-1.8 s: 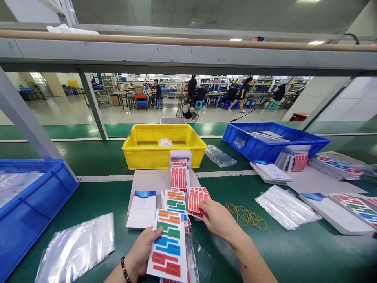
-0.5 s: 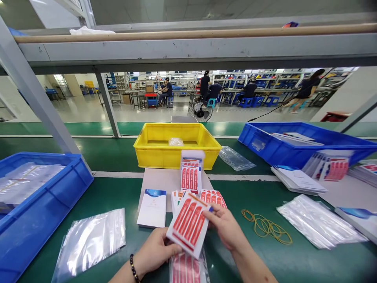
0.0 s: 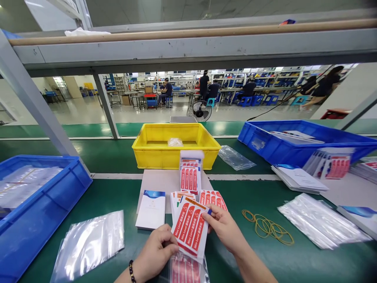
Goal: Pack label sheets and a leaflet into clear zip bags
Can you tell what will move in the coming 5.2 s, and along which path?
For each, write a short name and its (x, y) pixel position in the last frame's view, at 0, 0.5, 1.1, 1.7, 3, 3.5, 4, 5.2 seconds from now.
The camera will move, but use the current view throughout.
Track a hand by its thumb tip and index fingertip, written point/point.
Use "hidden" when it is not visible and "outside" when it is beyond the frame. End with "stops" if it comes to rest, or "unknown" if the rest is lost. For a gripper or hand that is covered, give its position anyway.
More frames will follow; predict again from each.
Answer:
red label sheet: (191, 226) (183, 274) (185, 274) (184, 280) stops
clear zip bag: (188, 266) (184, 266) (185, 267) (185, 275) stops
clear zip bag: (91, 244) (91, 244) (91, 244) (91, 244) (167, 258) (173, 253) (163, 267) (192, 275)
white and blue leaflet: (151, 209) (151, 209) (151, 209) (151, 209) (151, 209) (151, 209) (151, 209) (163, 233)
left hand: (180, 246)/(179, 253) (179, 238)/(178, 240) (182, 240)/(175, 245) (162, 234)/(165, 234) (173, 232)/(171, 247) (174, 246)/(167, 257) (171, 245)/(174, 246) (157, 219)/(171, 229)
right hand: (200, 211)/(198, 212) (190, 249)/(185, 251) (188, 239)/(190, 246) (191, 235)/(191, 242) (176, 251)/(168, 237) (183, 235)/(184, 248) (180, 247)/(178, 257) (178, 229)/(174, 230)

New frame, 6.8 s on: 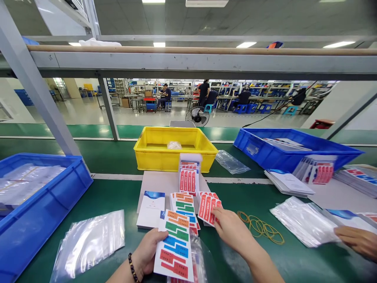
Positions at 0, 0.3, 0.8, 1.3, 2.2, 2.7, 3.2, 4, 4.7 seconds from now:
clear zip bag: (199, 261) (199, 261) (199, 261) (199, 261) (199, 261) (184, 268) (184, 272) (182, 264) (183, 264)
multicolour label sheet: (174, 244) (174, 247) (168, 246) (174, 252) (176, 257) hidden hidden hidden hidden
red label sheet: (209, 208) (208, 207) (170, 237) (173, 247) (176, 251) (186, 220) (189, 227) (181, 272) (183, 273)
left hand: (171, 232)/(176, 233) (172, 226)/(177, 230) (164, 217)/(177, 227) (175, 238)/(181, 237) (181, 247)/(187, 249) (177, 250)/(180, 257) (179, 252)/(180, 258) (178, 239)/(176, 234) (175, 234)/(168, 242)
right hand: (216, 221)/(210, 219) (215, 218)/(210, 218) (176, 257)/(170, 250) (192, 223)/(188, 223) (188, 229)/(189, 226) (200, 210)/(201, 209) (198, 213)/(198, 214) (190, 246)/(182, 242) (188, 238)/(190, 244)

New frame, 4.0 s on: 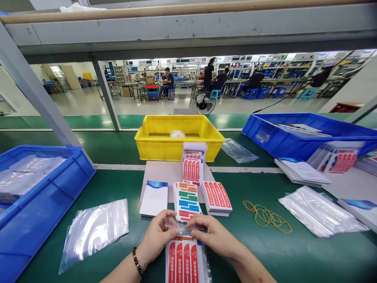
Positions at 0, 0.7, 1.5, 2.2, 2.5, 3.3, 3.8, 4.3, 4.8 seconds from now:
clear zip bag: (184, 254) (186, 254) (184, 256) (185, 258) (185, 260) (185, 264) stops
red label sheet: (183, 262) (185, 262) (183, 264) (186, 267) stops
clear zip bag: (96, 230) (96, 230) (96, 230) (96, 230) (96, 230) (101, 225) (151, 252) (163, 245) (167, 251)
left hand: (181, 229)/(178, 224) (177, 224)/(171, 231) (180, 229)/(177, 232) (180, 234)/(179, 239) (184, 238)/(182, 245) (107, 228)/(100, 238) (148, 242)/(143, 256) (172, 229)/(167, 242) (176, 244)/(167, 256)
right hand: (193, 235)/(185, 231) (191, 228)/(193, 233) (190, 230)/(192, 234) (187, 233)/(188, 240) (187, 238)/(188, 245) (192, 218)/(192, 225) (171, 239)/(164, 234) (172, 243)/(167, 237) (176, 239)/(178, 251)

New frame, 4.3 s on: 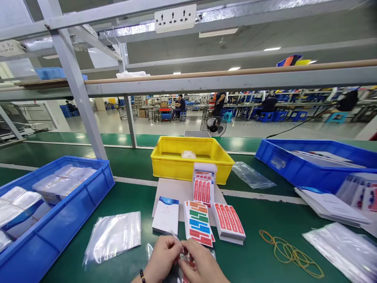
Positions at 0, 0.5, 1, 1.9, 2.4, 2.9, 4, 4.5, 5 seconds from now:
clear zip bag: (174, 259) (178, 267) (171, 267) (216, 276) stops
white and blue leaflet: (166, 215) (166, 215) (166, 215) (163, 227) (166, 267) (168, 268) hidden hidden hidden
multicolour label sheet: (199, 222) (199, 222) (199, 222) (199, 222) (198, 219) (188, 263) (194, 253) (190, 249) (191, 254)
red label sheet: (229, 219) (229, 219) (229, 219) (229, 219) (229, 219) (229, 219) (223, 210) (228, 218) (194, 243)
left hand: (183, 243)/(179, 255) (187, 256)/(178, 267) (177, 241)/(175, 246) (151, 229)/(163, 249) (164, 260)/(170, 265) (179, 237)/(190, 248) (195, 241)/(199, 248) (192, 233)/(194, 238) (183, 222)/(194, 234)
right hand: (183, 258)/(178, 251) (187, 254)/(189, 268) (186, 253)/(180, 255) (169, 243)/(171, 250) (203, 202)/(202, 205) (195, 226)/(196, 236) (217, 212)/(226, 216) (230, 216)/(241, 211) (198, 228)/(205, 237)

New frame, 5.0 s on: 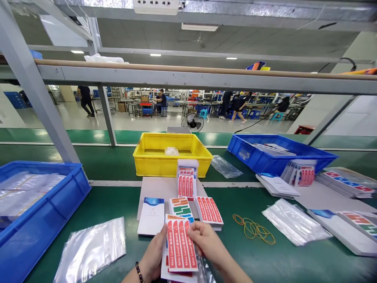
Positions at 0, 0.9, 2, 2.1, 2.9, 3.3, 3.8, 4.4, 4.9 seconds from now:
clear zip bag: (205, 270) (187, 264) (182, 265) (183, 264) (187, 262) (188, 262) (188, 263) (187, 269) (186, 270)
red label sheet: (181, 244) (186, 221) (182, 271) (182, 272) (189, 271) (190, 272) (190, 273) (189, 280) (188, 278)
left hand: (170, 225)/(181, 234) (180, 248)/(182, 257) (179, 237)/(178, 243) (179, 237)/(177, 241) (180, 235)/(173, 245) (179, 235)/(173, 245) (181, 238)/(173, 246) (185, 248)/(178, 254) (164, 234)/(167, 233)
right hand: (185, 228)/(192, 235) (198, 209)/(197, 208) (190, 255)/(188, 256) (190, 254)/(187, 257) (190, 241)/(194, 246) (191, 242)/(198, 251) (189, 243)/(195, 250) (186, 249)/(188, 257) (185, 253)/(182, 251)

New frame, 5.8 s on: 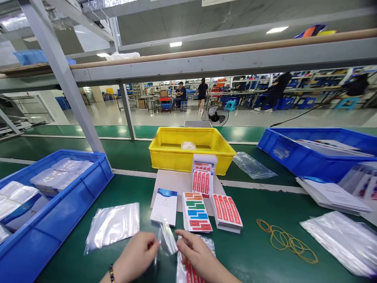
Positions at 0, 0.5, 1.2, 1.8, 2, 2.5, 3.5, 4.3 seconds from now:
clear zip bag: (163, 244) (182, 243) (175, 245) (183, 247) (187, 252) (214, 255) stops
white and blue leaflet: (164, 207) (164, 207) (164, 207) (164, 207) (164, 207) (169, 205) (188, 239) hidden
multicolour label sheet: (197, 212) (197, 212) (197, 212) (197, 212) (197, 212) (197, 212) (198, 206) (188, 239)
left hand: (157, 241)/(151, 254) (189, 224)/(185, 234) (181, 232)/(177, 237) (178, 242)/(177, 244) (179, 251)/(182, 259) (176, 227)/(189, 243) (187, 241)/(193, 237) (188, 222)/(191, 229)
right hand: (176, 242)/(172, 239) (186, 239)/(181, 231) (189, 232)/(187, 229) (193, 248)/(202, 253) (182, 221)/(179, 225) (181, 212)/(173, 211) (203, 189)/(205, 194) (227, 201)/(227, 205)

